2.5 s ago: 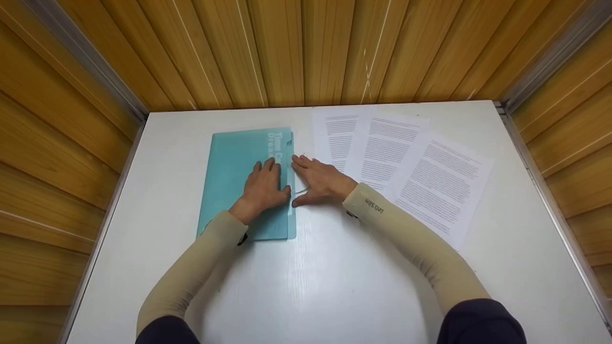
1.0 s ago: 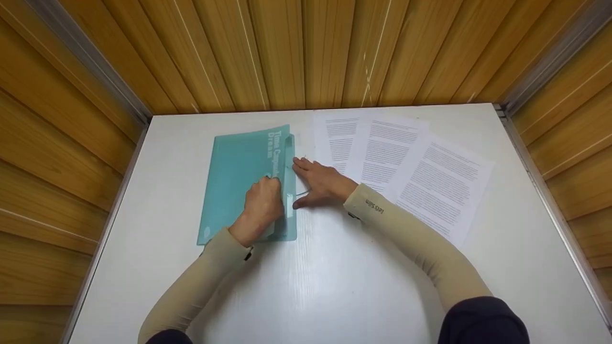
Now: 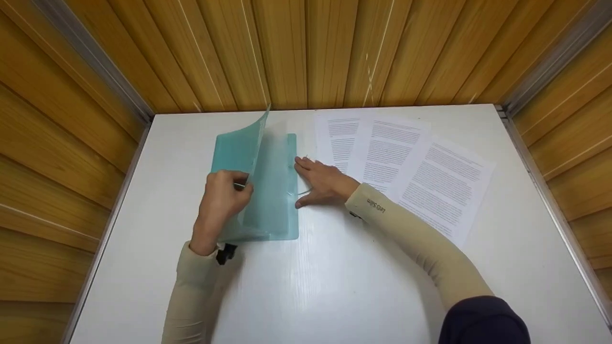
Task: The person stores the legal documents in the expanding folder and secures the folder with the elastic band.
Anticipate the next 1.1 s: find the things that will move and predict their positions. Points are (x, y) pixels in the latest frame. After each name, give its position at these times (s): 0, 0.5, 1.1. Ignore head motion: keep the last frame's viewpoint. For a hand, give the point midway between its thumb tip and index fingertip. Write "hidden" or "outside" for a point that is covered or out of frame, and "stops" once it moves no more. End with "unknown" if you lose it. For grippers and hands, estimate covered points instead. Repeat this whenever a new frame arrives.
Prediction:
left hand: (255, 183) (240, 178) (231, 177)

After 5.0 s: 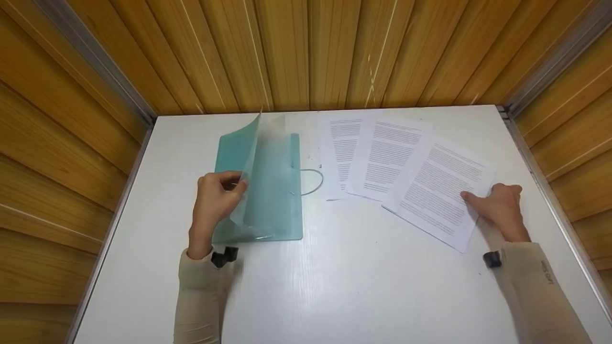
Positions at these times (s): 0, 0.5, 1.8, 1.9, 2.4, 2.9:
printed white document: (441, 190) (441, 192) (444, 181) (445, 180) (441, 173) (428, 168)
right hand: (483, 198) (483, 194) (489, 187) (488, 186) (484, 179) (473, 171)

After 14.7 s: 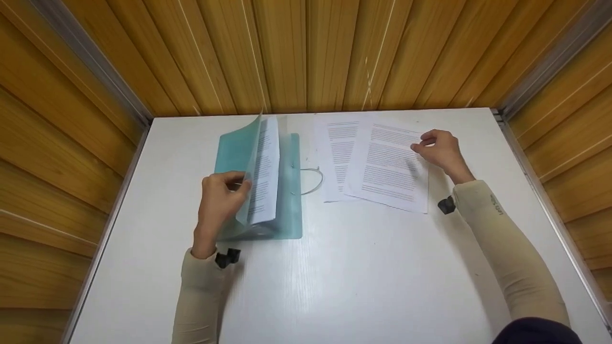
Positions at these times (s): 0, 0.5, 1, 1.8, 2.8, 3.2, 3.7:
right hand: (422, 145) (428, 158) (427, 161) (430, 160) (435, 159) stops

